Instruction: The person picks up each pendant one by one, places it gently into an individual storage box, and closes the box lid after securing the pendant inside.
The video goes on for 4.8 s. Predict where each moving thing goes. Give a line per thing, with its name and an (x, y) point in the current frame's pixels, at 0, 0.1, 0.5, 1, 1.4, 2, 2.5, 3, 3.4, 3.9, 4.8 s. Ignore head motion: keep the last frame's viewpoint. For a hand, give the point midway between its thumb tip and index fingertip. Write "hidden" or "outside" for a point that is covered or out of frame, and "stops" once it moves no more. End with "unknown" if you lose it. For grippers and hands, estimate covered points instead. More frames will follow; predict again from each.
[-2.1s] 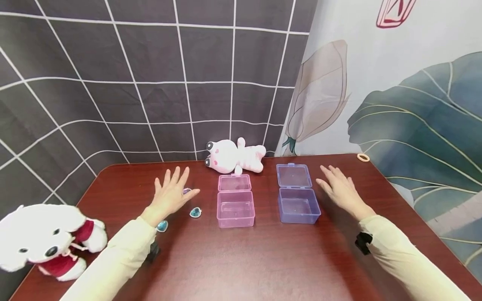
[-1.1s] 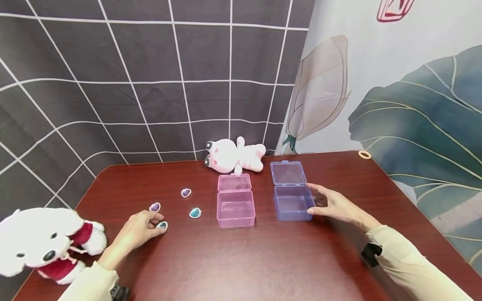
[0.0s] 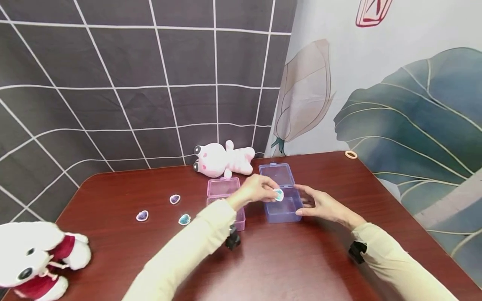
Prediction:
teal heart pendant: (279, 195) (286, 198) (292, 206) (295, 216) stops
teal heart pendant: (185, 220) (185, 220) (185, 220) (185, 220) (185, 220) (185, 220) (185, 220) (185, 220) (185, 219) (205, 187) (294, 198)
left hand: (281, 194) (288, 197) (296, 207) (297, 213) (298, 214) (299, 215) (271, 192) (189, 213) (187, 221) (208, 189) (295, 199)

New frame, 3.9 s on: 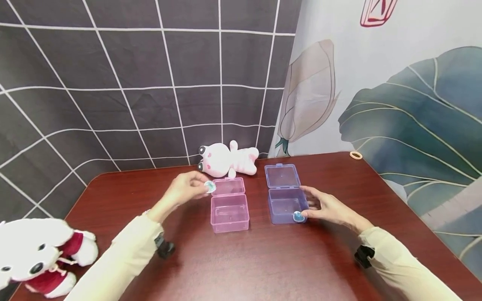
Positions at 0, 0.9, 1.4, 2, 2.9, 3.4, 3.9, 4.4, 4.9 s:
teal heart pendant: (210, 186) (298, 198) (298, 203) (295, 203) stops
purple heart pendant: (148, 214) (148, 214) (148, 214) (148, 214) (148, 214) (148, 214) (147, 216) (170, 205) (223, 208)
left hand: (212, 189) (300, 199) (300, 204) (292, 206) (175, 191) (153, 209) (152, 216) (175, 205) (226, 208)
right hand: (305, 201) (303, 203) (304, 203) (304, 203) (260, 201) (242, 207) (238, 208) stops

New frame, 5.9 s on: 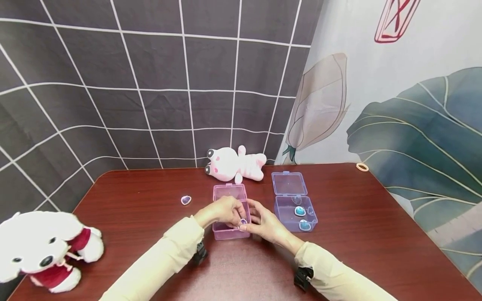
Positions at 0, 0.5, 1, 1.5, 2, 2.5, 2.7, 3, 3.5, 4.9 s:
purple heart pendant: (243, 224) (241, 229) stops
purple heart pendant: (186, 200) (186, 200) (186, 200) (186, 200) (186, 199) (200, 194) (216, 199) (232, 211) (240, 214) (241, 216)
left hand: (243, 225) (242, 227) (241, 223) (191, 192) (189, 201) (204, 195) (219, 200) (234, 211) (242, 214) (240, 215)

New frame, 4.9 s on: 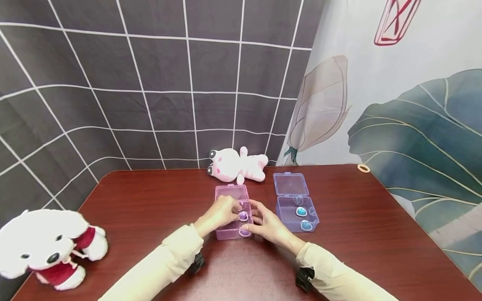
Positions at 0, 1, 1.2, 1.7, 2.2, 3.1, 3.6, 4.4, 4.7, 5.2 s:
left hand: (243, 214) (215, 193) (214, 201) (214, 205) (214, 205) (262, 175) (277, 178) (285, 195) (281, 202) (277, 204)
right hand: (247, 215) (248, 213) (250, 209) (244, 208) (243, 208) (318, 199) (314, 210) (314, 210) (315, 204) (309, 205)

